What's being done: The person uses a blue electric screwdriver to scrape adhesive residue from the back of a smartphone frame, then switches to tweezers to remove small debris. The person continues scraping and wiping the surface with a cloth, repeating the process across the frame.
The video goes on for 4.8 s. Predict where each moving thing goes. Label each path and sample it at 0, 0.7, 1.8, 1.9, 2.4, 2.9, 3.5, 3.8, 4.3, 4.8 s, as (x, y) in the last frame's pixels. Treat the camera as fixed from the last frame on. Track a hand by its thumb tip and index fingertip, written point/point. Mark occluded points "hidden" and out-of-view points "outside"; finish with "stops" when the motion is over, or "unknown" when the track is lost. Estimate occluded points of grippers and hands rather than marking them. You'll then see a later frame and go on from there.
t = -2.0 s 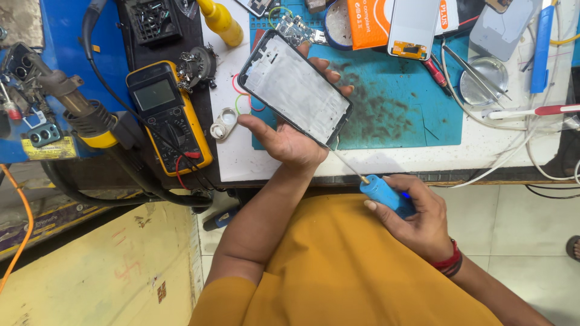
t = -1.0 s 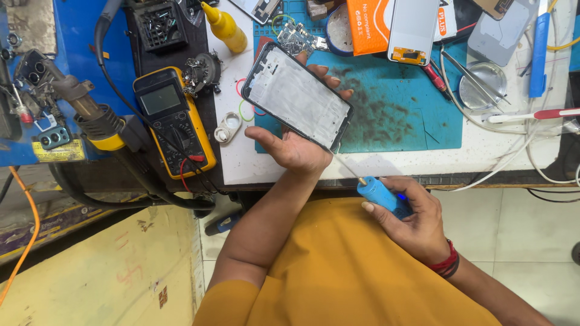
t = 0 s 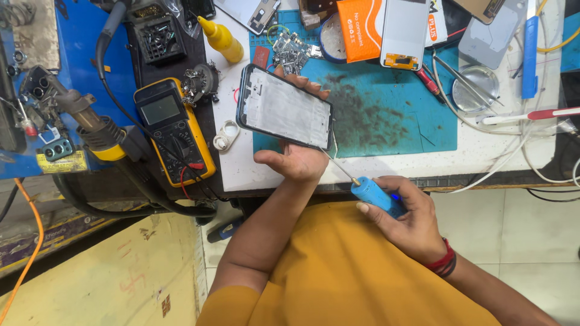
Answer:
smartphone frame with silver plate: (285, 108) (298, 110) (315, 118) (314, 119) (316, 118) (318, 117) (319, 119) (321, 118) (312, 126) (318, 140)
blue electric screwdriver: (378, 197) (365, 193) (360, 175) (359, 176) (358, 176) (358, 177) (359, 176) (361, 180) (386, 216) (412, 124)
left hand: (251, 161)/(281, 79) (260, 135)/(293, 79) (278, 137)/(318, 84) (278, 137)/(318, 84) (280, 138)/(319, 83) (283, 141)/(321, 81) (287, 145)/(321, 82) (295, 149)/(319, 84) (346, 153)/(293, 100) (340, 168)/(294, 117)
right hand: (363, 208)/(376, 185) (353, 207)/(362, 184) (345, 191)/(354, 163) (344, 190)/(353, 163) (343, 190)/(351, 164) (344, 191)/(352, 165) (345, 192)/(354, 165) (350, 198)/(357, 170) (389, 216)/(379, 196) (397, 134)/(418, 106)

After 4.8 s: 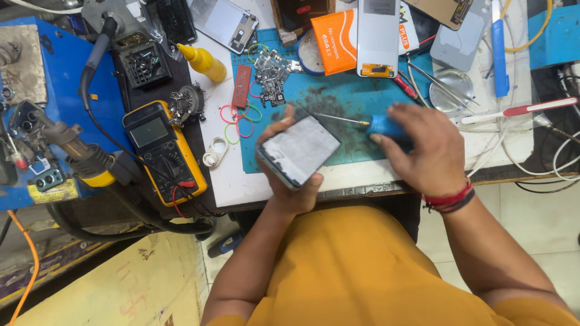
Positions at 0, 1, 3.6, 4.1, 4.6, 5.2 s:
smartphone frame with silver plate: (299, 149) (313, 143) (311, 138) (311, 141) (308, 144) (327, 117)
blue electric screwdriver: (394, 127) (399, 119) (399, 119) (399, 119) (389, 117) (386, 195)
replacement display panel with orange flex cable: (378, 34) (447, 37) hidden hidden hidden hidden
left hand: (322, 176)/(274, 128) (324, 172)/(288, 132) (321, 169)/(286, 128) (320, 169)/(283, 128) (318, 172)/(278, 131) (341, 152)/(297, 117)
right hand: (377, 138)/(394, 110) (486, 32)/(469, 40) unknown

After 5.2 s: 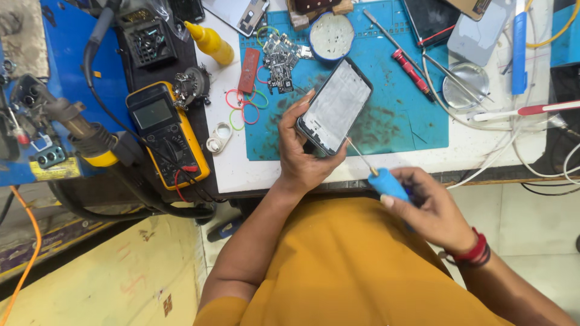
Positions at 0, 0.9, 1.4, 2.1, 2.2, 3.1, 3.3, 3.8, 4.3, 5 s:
blue electric screwdriver: (391, 188) (397, 209) (393, 211) (391, 212) (391, 212) (383, 208) (383, 207) (380, 206) (378, 204) (375, 201)
left hand: (349, 143)/(305, 105) (353, 142)/(312, 109) (352, 143)/(313, 111) (353, 144)/(314, 112) (354, 144)/(313, 112) (355, 147)/(314, 114) (355, 148)/(314, 114) (354, 148)/(316, 114) stops
right hand: (387, 201)/(385, 176) (387, 222)/(393, 197) (386, 224)/(388, 199) (384, 226)/(386, 200) (383, 226)/(385, 200) (376, 223)/(379, 196) (375, 222)/(378, 196) (374, 221)/(376, 193) (372, 218)/(373, 192) (369, 217)/(371, 190)

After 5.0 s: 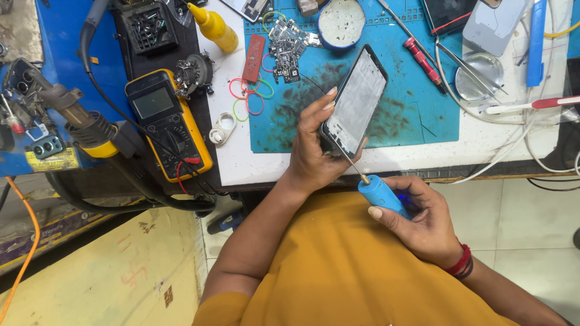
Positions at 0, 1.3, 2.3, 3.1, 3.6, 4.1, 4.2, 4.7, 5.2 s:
smartphone frame with silver plate: (355, 101) (350, 98) (348, 105) (338, 107) (338, 107) (338, 107) (338, 107) (338, 107) (352, 118)
blue electric screwdriver: (383, 197) (374, 190) (373, 190) (406, 203) (405, 209) (535, 108) (540, 86) (509, 85) (509, 85)
metal tweezers: (470, 71) (470, 71) (470, 71) (470, 71) (470, 71) (470, 71) (470, 71) (452, 76) (460, 116)
left hand: (365, 144)/(328, 108) (363, 138)/(324, 106) (360, 145)/(321, 107) (329, 198)/(329, 194) (314, 209)/(287, 205) (284, 198)/(289, 187) (298, 197)/(303, 186) (344, 155)/(326, 129) (353, 148)/(348, 107)
right hand: (376, 213)/(378, 186) (368, 204)/(371, 179) (365, 203)/(371, 178) (395, 225)/(396, 191) (402, 226)/(398, 195) (506, 115)/(553, 100) (518, 97)/(563, 78) (453, 87)/(461, 84) (432, 113)/(441, 98)

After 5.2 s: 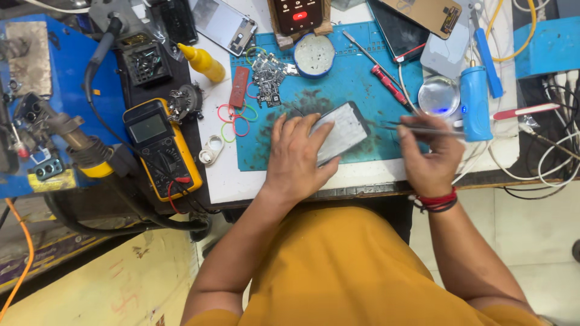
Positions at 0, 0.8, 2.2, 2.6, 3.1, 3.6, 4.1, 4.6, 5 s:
smartphone frame with silver plate: (333, 134) (322, 139) (322, 144) (320, 143) (314, 147) (311, 143) (299, 154) stops
metal tweezers: (424, 129) (381, 160) (388, 134) (390, 118) (332, 129) (342, 119) (310, 130) (314, 128) (314, 126)
left hand: (336, 162)/(329, 124) (341, 161)/(346, 134) (341, 163)/(346, 137) (341, 162)/(344, 135) (342, 166)/(342, 146) (340, 164)/(339, 137) (340, 169)/(345, 149) stops
right hand: (405, 128)/(411, 115) (368, 139)/(367, 128) (364, 121)/(363, 111) (360, 118)/(355, 109) (332, 133)/(314, 130) (332, 127)/(315, 123) (303, 142)/(289, 135) stops

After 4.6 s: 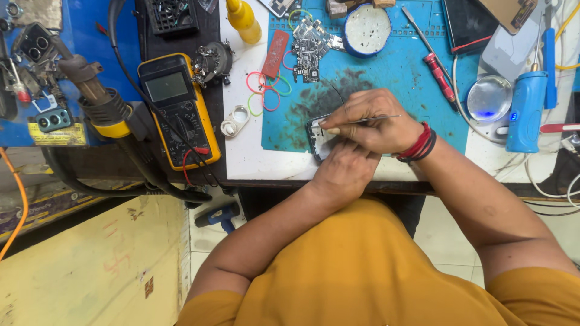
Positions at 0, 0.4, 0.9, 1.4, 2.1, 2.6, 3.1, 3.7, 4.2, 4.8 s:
smartphone frame with silver plate: (324, 139) (324, 140) (325, 137) (325, 138) (327, 136) (359, 131) (358, 131) (370, 129) (380, 125) (371, 146)
metal tweezers: (362, 120) (362, 118) (364, 122) (365, 123) (353, 120) (454, 118) (456, 121) (497, 164) (505, 177) (438, 149)
left hand: (369, 165)/(380, 147) (370, 165)/(380, 144) (373, 167)/(381, 151) (373, 167)/(382, 151) (373, 166)/(383, 146) (371, 161)/(387, 133) (367, 160)/(385, 132) (373, 157)/(376, 103) (379, 120)/(372, 104) (338, 192)/(336, 166)
right hand: (336, 132)/(326, 125) (337, 130)/(326, 122) (338, 129)/(329, 121) (336, 130)/(327, 122) (338, 124)/(326, 118) (417, 111)/(416, 107) (424, 116)/(425, 112) (475, 148)/(472, 143) (487, 158)/(489, 146) (408, 140)/(409, 127)

